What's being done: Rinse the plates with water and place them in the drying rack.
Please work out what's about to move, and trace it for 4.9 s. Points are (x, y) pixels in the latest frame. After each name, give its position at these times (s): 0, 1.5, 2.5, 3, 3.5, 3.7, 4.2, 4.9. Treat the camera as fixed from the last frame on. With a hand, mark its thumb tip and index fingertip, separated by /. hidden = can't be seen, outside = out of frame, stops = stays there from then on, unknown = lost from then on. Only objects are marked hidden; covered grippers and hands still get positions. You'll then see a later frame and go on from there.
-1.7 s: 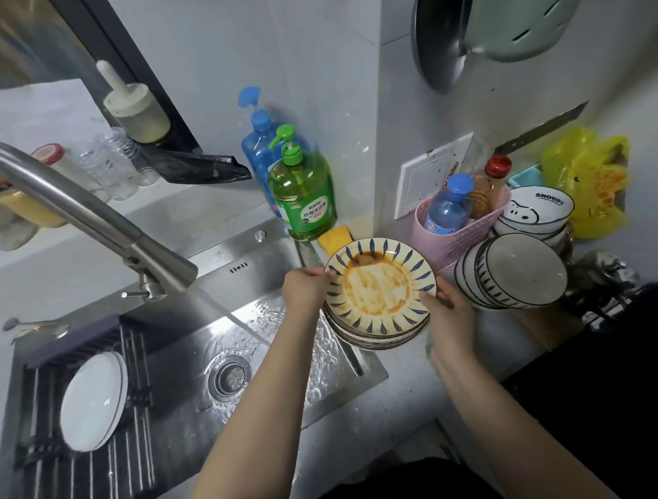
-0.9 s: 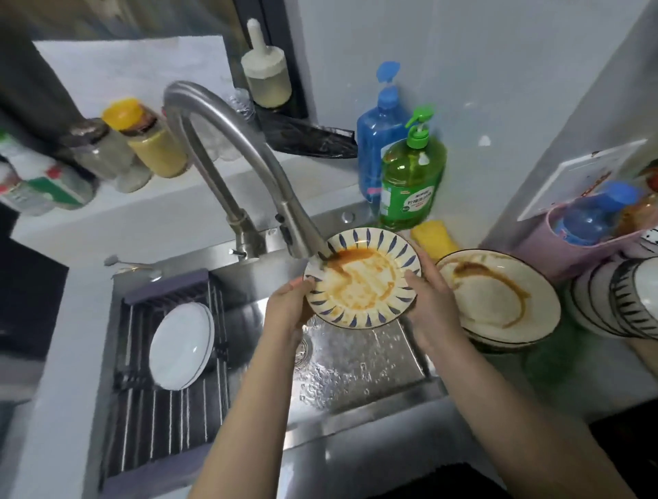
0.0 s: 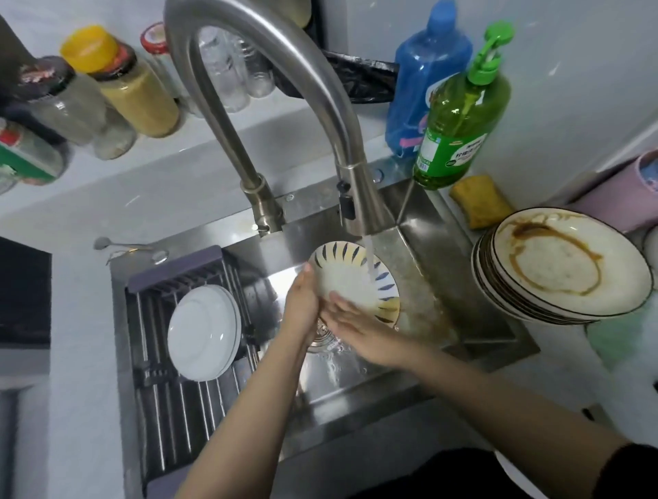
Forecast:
white plate with blue petal rim: (355, 285) (361, 284) (354, 275) (349, 282) (339, 291) (359, 312) (370, 282) (365, 307)
left hand: (308, 261)/(328, 267) (348, 299)/(355, 289) (338, 288)/(347, 279) (320, 292)/(324, 281) (295, 281)/(317, 285) (320, 283)/(343, 293) (345, 249)/(367, 270) (365, 271)/(371, 256)
right hand: (331, 318)/(318, 299) (350, 328)/(348, 326) (354, 315)/(354, 313) (368, 309)/(356, 300) (344, 325)/(330, 313) (360, 304)/(353, 289) (371, 296)/(364, 284) (382, 281)/(371, 275)

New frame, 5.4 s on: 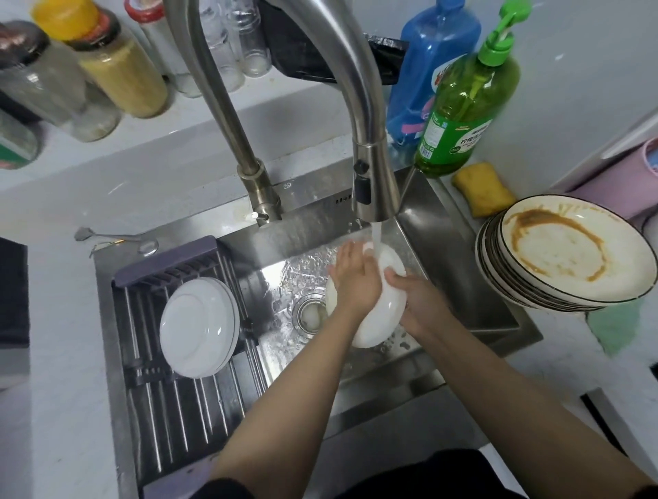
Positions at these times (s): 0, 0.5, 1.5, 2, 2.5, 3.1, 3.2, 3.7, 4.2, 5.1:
white plate with blue petal rim: (368, 295) (387, 293) (373, 297) (368, 293) (359, 278) (297, 276) (269, 287) (204, 327) (196, 331) (190, 329)
left hand: (365, 251)/(363, 238) (378, 241)/(376, 262) (365, 249)/(368, 244) (326, 258)/(328, 284) (342, 276)/(342, 273) (294, 286)/(282, 279) (255, 294)/(243, 285) (185, 339)/(194, 348) (185, 342)/(188, 357) (385, 292)/(389, 287)
right hand: (384, 273)/(371, 268) (404, 273)/(394, 269) (393, 274)/(382, 272) (392, 277)/(375, 273) (404, 248)/(382, 253) (344, 260)/(351, 255) (306, 273)/(318, 267) (206, 308)/(234, 280) (190, 312)/(221, 284) (419, 290)/(422, 265)

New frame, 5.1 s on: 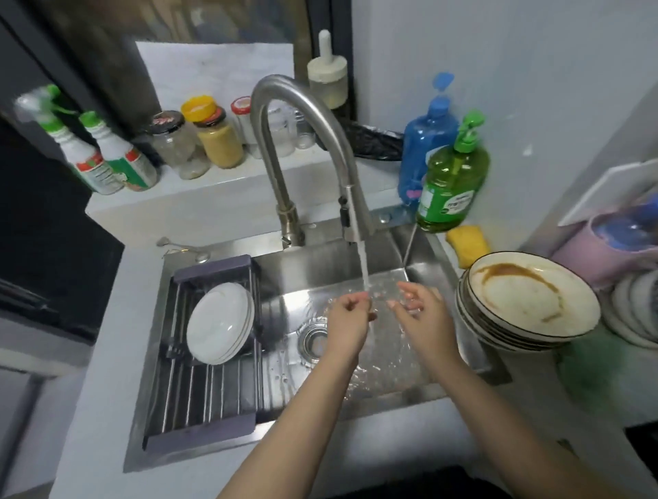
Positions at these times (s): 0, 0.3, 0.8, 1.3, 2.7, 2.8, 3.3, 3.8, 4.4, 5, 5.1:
white plate with thin black rim: (534, 294) (534, 294) (535, 295) (522, 268) (361, 304) (363, 304) (367, 302) (364, 301) (354, 316) (364, 318) (372, 327)
left hand: (364, 300)/(368, 297) (447, 295)/(455, 296) (490, 299)/(478, 303) (465, 282)/(470, 283) (341, 271)/(340, 274) (340, 272)/(341, 274) (330, 278)/(336, 288) (325, 277)/(331, 287) (321, 291)/(328, 299) (324, 295)/(337, 307) (332, 295)/(342, 307)
right hand: (389, 300)/(395, 282) (505, 302)/(510, 285) (559, 319)/(596, 302) (543, 295)/(580, 271) (344, 299)/(355, 281) (343, 297)/(355, 281) (355, 306)/(351, 294) (353, 327)/(342, 324) (376, 326)/(376, 314) (359, 323)/(352, 312) (356, 314)/(353, 297)

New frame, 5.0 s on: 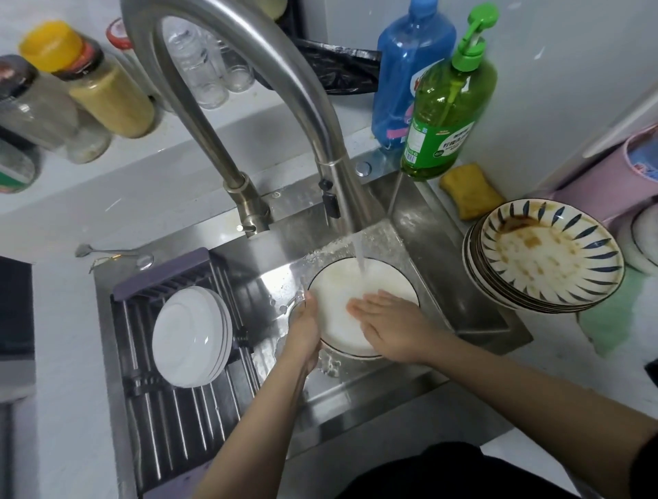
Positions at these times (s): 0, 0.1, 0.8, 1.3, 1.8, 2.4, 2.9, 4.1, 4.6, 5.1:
white plate with thin black rim: (362, 307) (374, 314) (367, 309) (342, 298) (366, 279) (351, 304) (346, 310) (346, 291) (326, 289) (316, 296)
left hand: (309, 287)/(327, 294) (319, 286)/(332, 293) (319, 280)/(326, 289) (293, 275)/(308, 287) (340, 265)/(338, 263) (341, 264)/(347, 249) (338, 258)/(353, 252) (331, 278)/(305, 277) (321, 287)/(318, 283) (320, 294)/(308, 292)
right hand: (360, 318)/(347, 301) (353, 304)/(344, 280) (335, 310)/(324, 291) (371, 332)/(362, 318) (372, 293)/(376, 291) (366, 284)/(358, 282) (360, 289)/(355, 285) (372, 274)/(361, 269) (363, 269)/(382, 255) (336, 290)/(374, 267)

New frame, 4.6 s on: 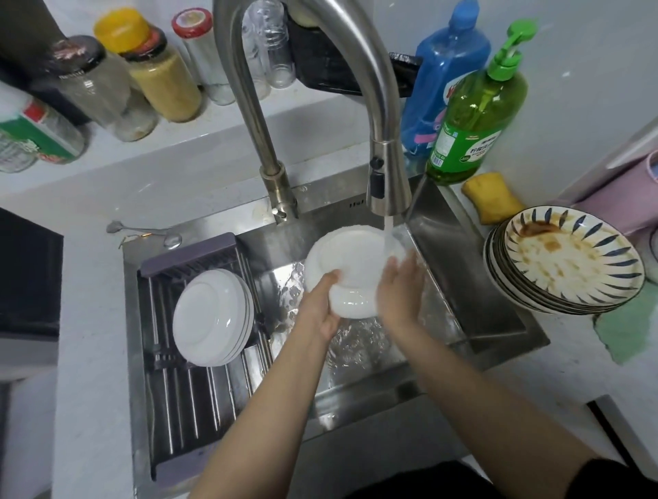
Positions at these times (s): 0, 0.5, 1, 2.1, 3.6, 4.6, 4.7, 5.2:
white plate with thin black rim: (357, 272) (350, 276) (288, 291) (209, 317) stops
white plate with blue petal rim: (574, 256) (574, 256) (574, 256) hidden (564, 256) (530, 231) (505, 230) (386, 268)
left hand: (346, 275)/(342, 274) (346, 281)/(334, 279) (269, 297)/(242, 296) (205, 331)/(185, 343) (528, 264)/(509, 266) (486, 244)/(476, 240) (461, 249)/(456, 242) (346, 248)/(359, 256)
right hand: (389, 260)/(407, 250) (362, 278)/(398, 260) (318, 278)/(327, 274) (217, 300)/(236, 283) (607, 287)/(629, 262) (584, 263)/(613, 221) (563, 257)/(583, 215) (427, 278)/(421, 246)

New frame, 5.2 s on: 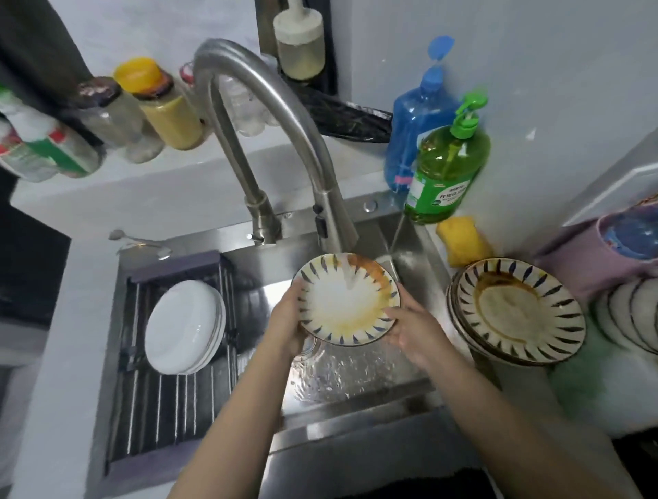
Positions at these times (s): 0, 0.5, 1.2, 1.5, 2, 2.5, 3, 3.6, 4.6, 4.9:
white plate with blue petal rim: (345, 299) (327, 308) (357, 318) (347, 315) (321, 306) (324, 306) (341, 315) (334, 305) (332, 324) (343, 316)
left hand: (306, 277)/(319, 285) (298, 280)/(303, 276) (311, 296)/(326, 300) (304, 292)/(320, 300) (287, 279)/(300, 285) (290, 280)/(300, 288) (302, 287)/(319, 304) (296, 279)/(313, 291) (334, 291)/(346, 280) (340, 290)/(349, 275)
right hand: (379, 313)/(381, 282) (327, 313)/(330, 292) (323, 305)/(328, 280) (337, 322)/(339, 298) (347, 338)/(338, 332) (337, 332)/(327, 320) (305, 325)/(297, 305) (313, 345)/(306, 320) (340, 309)/(338, 303) (351, 307)/(346, 297)

